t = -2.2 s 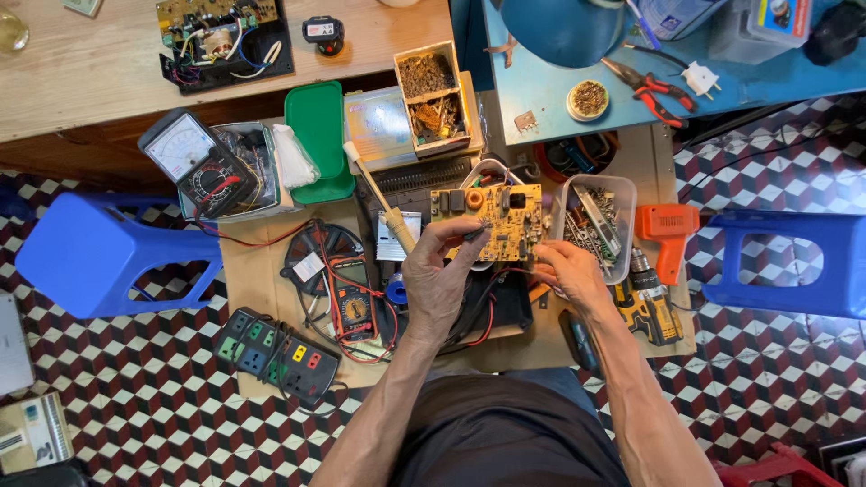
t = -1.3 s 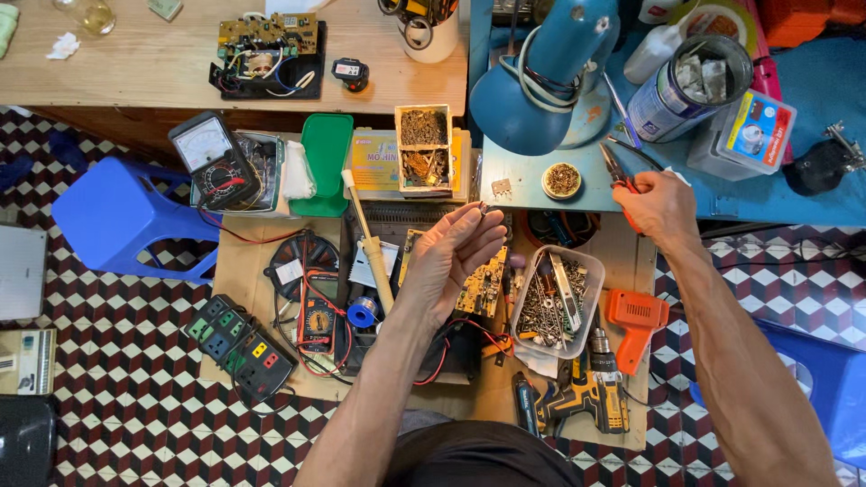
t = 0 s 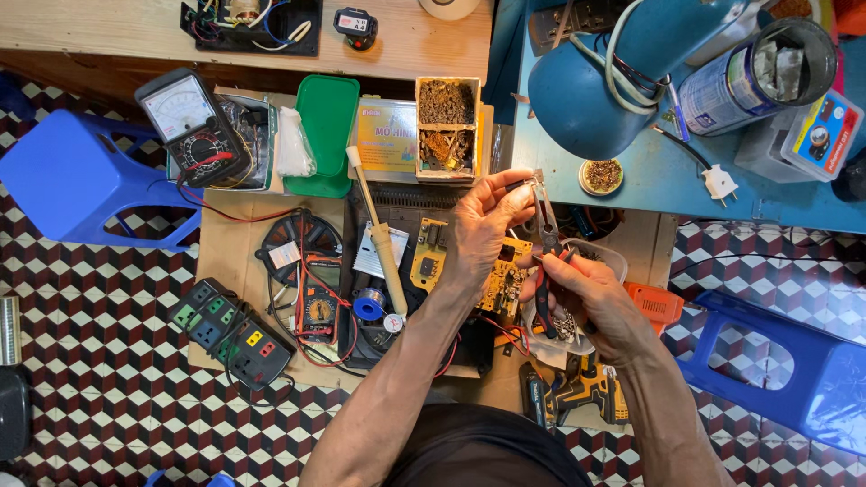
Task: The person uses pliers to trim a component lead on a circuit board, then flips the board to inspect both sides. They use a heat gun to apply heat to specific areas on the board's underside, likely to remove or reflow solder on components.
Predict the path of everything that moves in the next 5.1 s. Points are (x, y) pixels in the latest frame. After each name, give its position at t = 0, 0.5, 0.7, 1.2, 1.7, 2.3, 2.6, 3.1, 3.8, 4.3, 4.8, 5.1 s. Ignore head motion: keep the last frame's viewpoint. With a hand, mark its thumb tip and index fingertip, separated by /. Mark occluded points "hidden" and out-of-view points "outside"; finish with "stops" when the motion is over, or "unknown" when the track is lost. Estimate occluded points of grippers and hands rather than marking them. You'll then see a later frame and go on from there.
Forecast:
red-and-black needle-nose pliers: (551, 245) (551, 243) (555, 245) (557, 252) (562, 256) (570, 255) (570, 256) (571, 255) (567, 257) (561, 259) stops
small electronic component with leads: (522, 185) (527, 188) (531, 192) (532, 198) (534, 204) (542, 205) (542, 206) (548, 204) (546, 207) (538, 208) stops
left hand: (525, 191)/(527, 177) (522, 195)/(527, 182) (524, 199)/(530, 185) (518, 203)/(530, 190) (520, 211)/(532, 194) (525, 212)/(541, 196) (527, 212)/(540, 197) (533, 211)/(545, 196) (533, 212)/(544, 197) (529, 219)/(538, 204) stops
right hand: (550, 259)/(525, 265) (551, 262)/(525, 267) (555, 262)/(526, 269) (558, 267)/(533, 283) (558, 273)/(539, 297) (567, 277)/(548, 303) (568, 279)/(551, 303) (563, 280)/(550, 303) (558, 280)/(548, 303) (556, 278)/(536, 304) (555, 280)/(532, 304) (560, 277)/(540, 306)

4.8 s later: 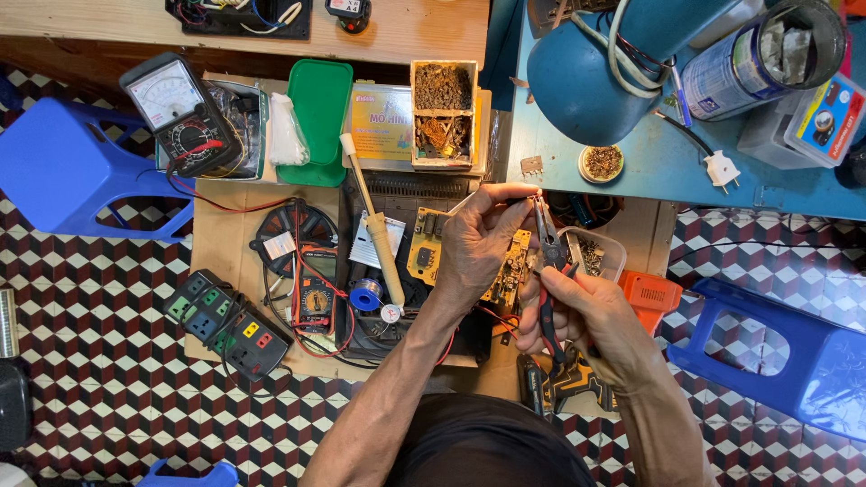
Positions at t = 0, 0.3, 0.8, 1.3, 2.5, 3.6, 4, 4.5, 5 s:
left hand: (526, 210)/(533, 194) (524, 210)/(531, 196) (511, 207)/(524, 193) stops

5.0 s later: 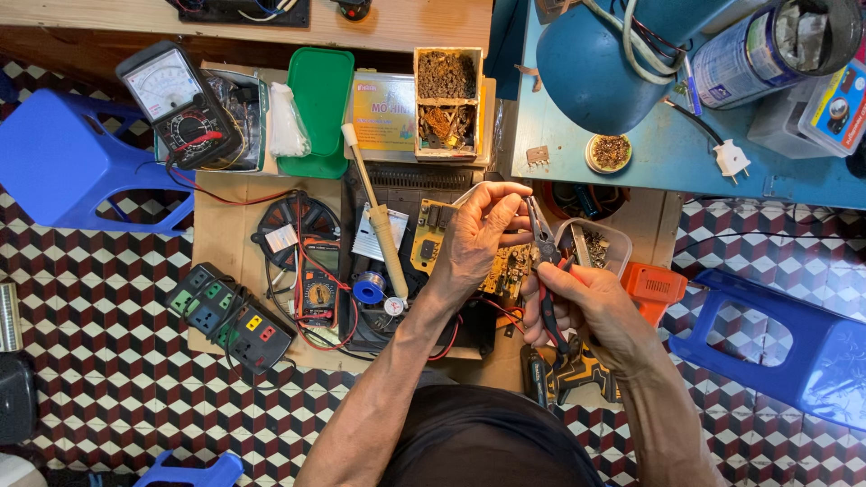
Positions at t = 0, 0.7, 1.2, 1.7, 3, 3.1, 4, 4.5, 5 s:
red-and-black needle-nose pliers: (548, 252) (548, 250) (543, 265) (681, 146) (677, 160) stops
small electronic component with leads: (525, 196) (524, 196) (514, 191) (435, 228) (423, 273) (425, 273) (432, 257) stops
left hand: (511, 200)/(528, 195) (510, 199)/(527, 195) (499, 189)/(515, 185) (426, 233)/(428, 218) (418, 275)/(420, 270) (421, 272)/(422, 268) (421, 253)/(427, 250) stops
right hand: (548, 267)/(531, 290) (549, 266)/(533, 290) (545, 277)/(529, 301) (664, 159)/(693, 145) (535, 278)/(527, 269) (530, 276)/(522, 268) (512, 269)/(500, 264) (524, 251)/(502, 236) (493, 256)/(482, 241)

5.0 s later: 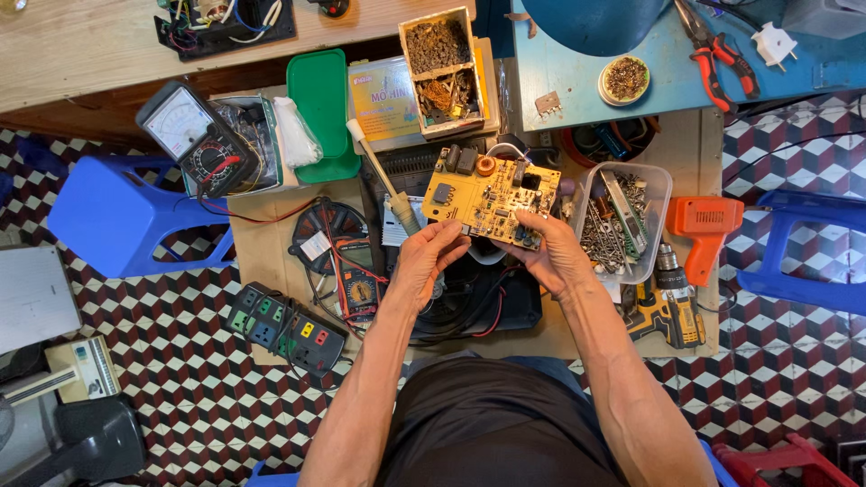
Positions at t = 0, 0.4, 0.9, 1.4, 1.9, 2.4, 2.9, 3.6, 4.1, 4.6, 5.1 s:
yellow circuit board: (490, 196) (498, 192) (537, 188) (540, 189) (536, 190) (539, 191) (534, 190) (540, 187) (545, 182) stops
small electronic component with leads: (464, 230) (454, 225) (471, 207) (470, 209) (464, 210) (463, 212) (459, 216) (467, 211) (503, 201) (504, 204) (497, 205)
left hand: (452, 225)/(460, 225) (440, 223)/(447, 220) (457, 203)/(464, 202) (458, 205)/(461, 203) (452, 203)/(455, 206) (450, 207)/(456, 205) (446, 210)/(452, 210) (458, 201)/(458, 189) (492, 220)/(501, 190) (490, 217)/(502, 198) (489, 213)/(489, 199)
right hand: (523, 213)/(510, 201) (525, 222)/(518, 205) (566, 225)/(558, 203) (569, 224)/(560, 202) (563, 221)/(556, 202) (564, 222)/(555, 204) (557, 224)/(553, 206) (578, 209)/(567, 191) (604, 187)/(586, 169) (601, 181)/(583, 162) (593, 180)/(578, 166)

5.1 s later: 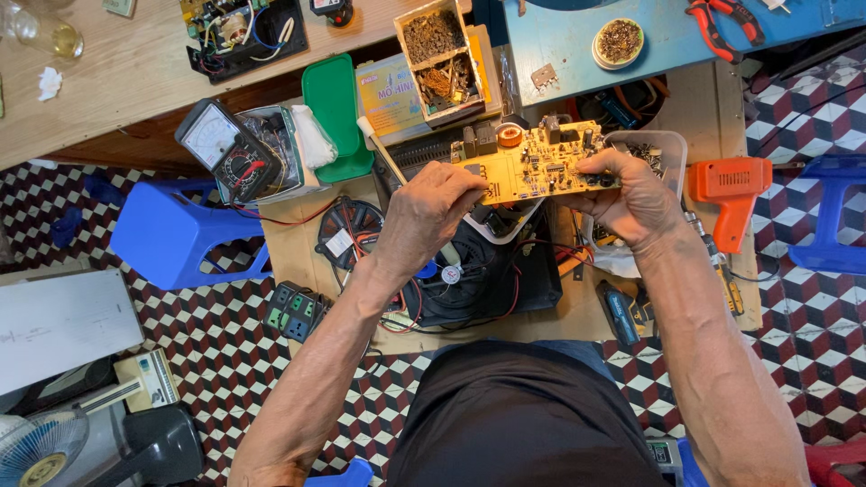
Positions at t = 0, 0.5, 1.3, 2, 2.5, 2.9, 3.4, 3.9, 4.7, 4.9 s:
yellow circuit board: (526, 162) (526, 164) (531, 166) (532, 166) (540, 179) (538, 181) (539, 175) (534, 158) (520, 175) (513, 171)
small electronic component with leads: (486, 191) (486, 195) (491, 203) (494, 207) (498, 221) (504, 221) (499, 214) (490, 188) (513, 172) (522, 173)
left hand: (480, 199)/(478, 185) (481, 202)/(478, 191) (483, 211)/(488, 197) (487, 219)/(490, 202) (487, 236)/(515, 213) (496, 234)/(514, 213) (494, 228)/(507, 209) (482, 199)/(493, 175) (495, 172)/(504, 148) (503, 185)/(511, 164)
right hand: (586, 161)/(573, 150) (586, 160)/(572, 151) (585, 170)/(574, 166) (587, 167)/(579, 162) (592, 164)/(567, 148) (586, 160)/(567, 156) (587, 157)/(568, 152) (583, 161)/(570, 160) (563, 175)/(595, 141) (532, 200)/(542, 153)

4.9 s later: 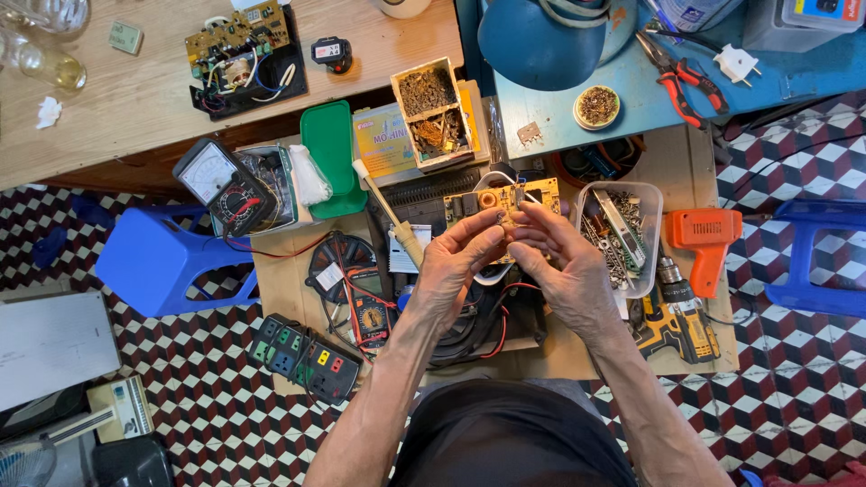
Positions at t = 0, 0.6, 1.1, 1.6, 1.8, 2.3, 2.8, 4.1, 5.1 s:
yellow circuit board: (503, 216) (503, 216) (503, 216) (503, 216) (503, 216) (503, 216) (503, 216) (503, 216) (517, 227)
small electronic component with leads: (509, 226) (505, 235) (504, 237) (503, 236) (504, 235) (506, 235) (510, 243) (516, 251) (476, 261)
left hand: (491, 236)/(498, 216) (491, 250)/(503, 232) (491, 252)/(502, 235) (493, 252)/(503, 235) (493, 251)/(503, 234) (493, 251)/(505, 235) (499, 259)/(505, 238) (502, 265)/(507, 247) (470, 271)/(471, 258)
right hand: (518, 252)/(527, 209) (510, 266)/(513, 225) (510, 267)/(512, 232) (510, 265)/(513, 226) (512, 265)/(514, 227) (520, 260)/(517, 226) (524, 253)/(522, 235) (536, 254)/(527, 242) (580, 225)/(569, 231)

